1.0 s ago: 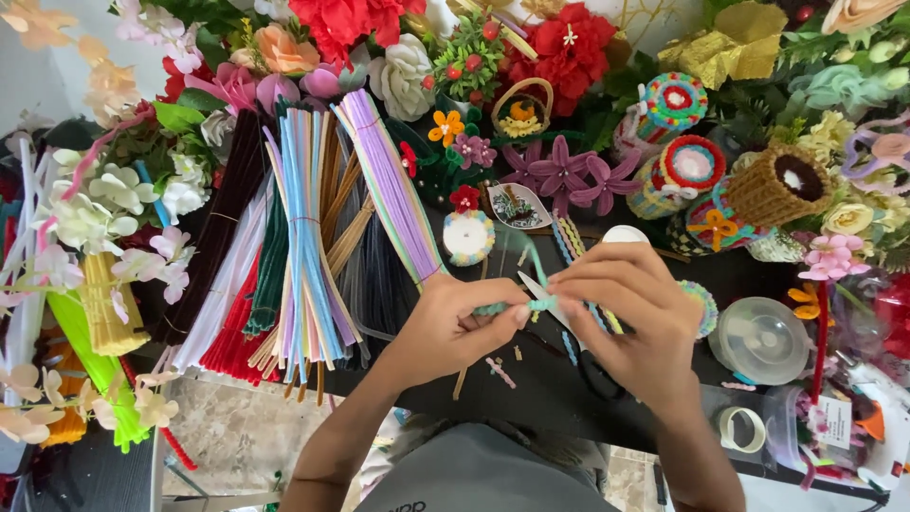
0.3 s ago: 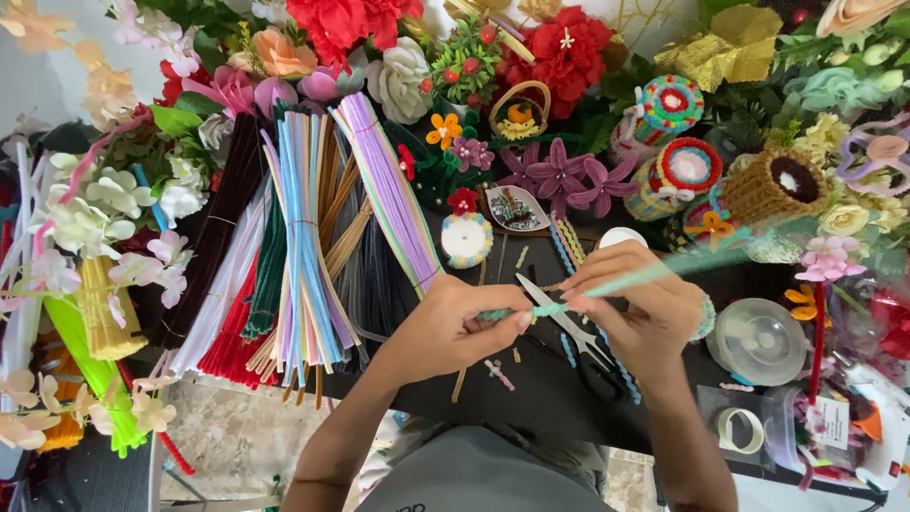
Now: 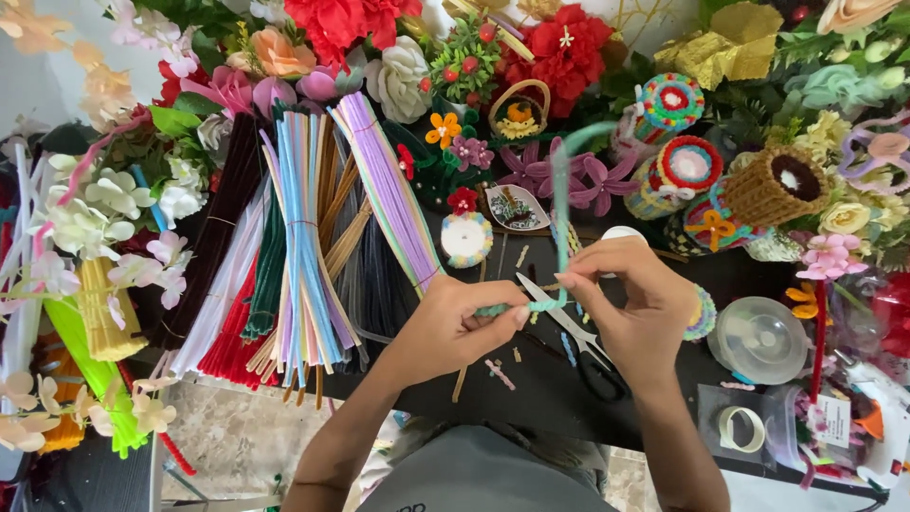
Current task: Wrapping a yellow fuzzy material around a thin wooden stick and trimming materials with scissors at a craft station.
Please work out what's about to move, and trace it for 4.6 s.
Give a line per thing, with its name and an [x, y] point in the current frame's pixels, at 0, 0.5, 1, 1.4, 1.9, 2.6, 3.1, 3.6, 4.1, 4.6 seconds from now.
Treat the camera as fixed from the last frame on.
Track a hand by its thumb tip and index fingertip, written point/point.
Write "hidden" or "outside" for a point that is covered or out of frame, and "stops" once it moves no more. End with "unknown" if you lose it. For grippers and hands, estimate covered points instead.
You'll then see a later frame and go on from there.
left hand: [523, 305]/[526, 326] [519, 305]/[525, 329] [521, 306]/[525, 330] [519, 304]/[527, 326] [514, 309]/[519, 334] [513, 315]/[519, 335] [515, 309]/[521, 328] [513, 320]/[515, 338] [512, 320]/[513, 337] [505, 314]/[504, 337]
right hand: [558, 269]/[572, 275] [560, 307]/[552, 298] [573, 294]/[569, 290] [569, 283]/[577, 280] [569, 298]/[551, 299] [559, 320]/[559, 305] [571, 282]/[574, 285] [562, 315]/[566, 302] [589, 293]/[600, 296] [574, 306]/[571, 294]

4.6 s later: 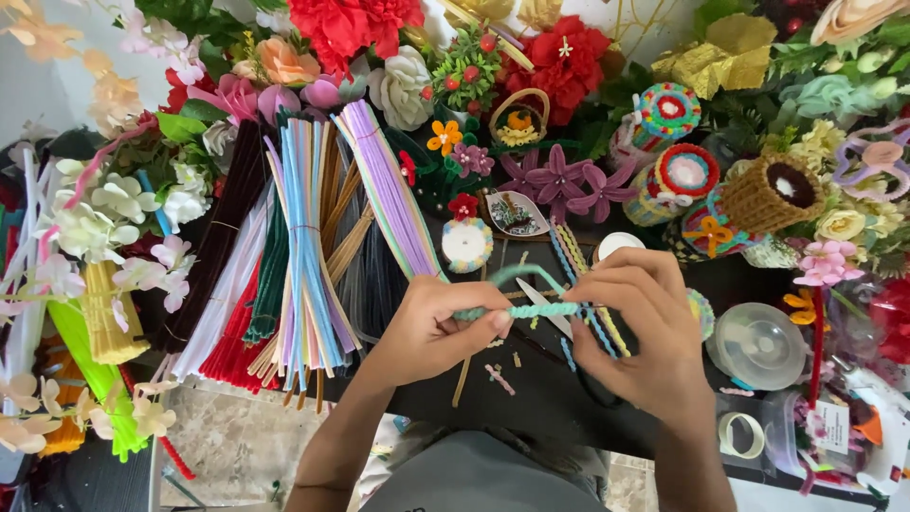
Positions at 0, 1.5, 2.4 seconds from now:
mint green pipe cleaner: [549, 309] [551, 318] [568, 317]
right hand: [574, 308]/[571, 295] [583, 307]/[573, 305] [606, 286]/[617, 290]

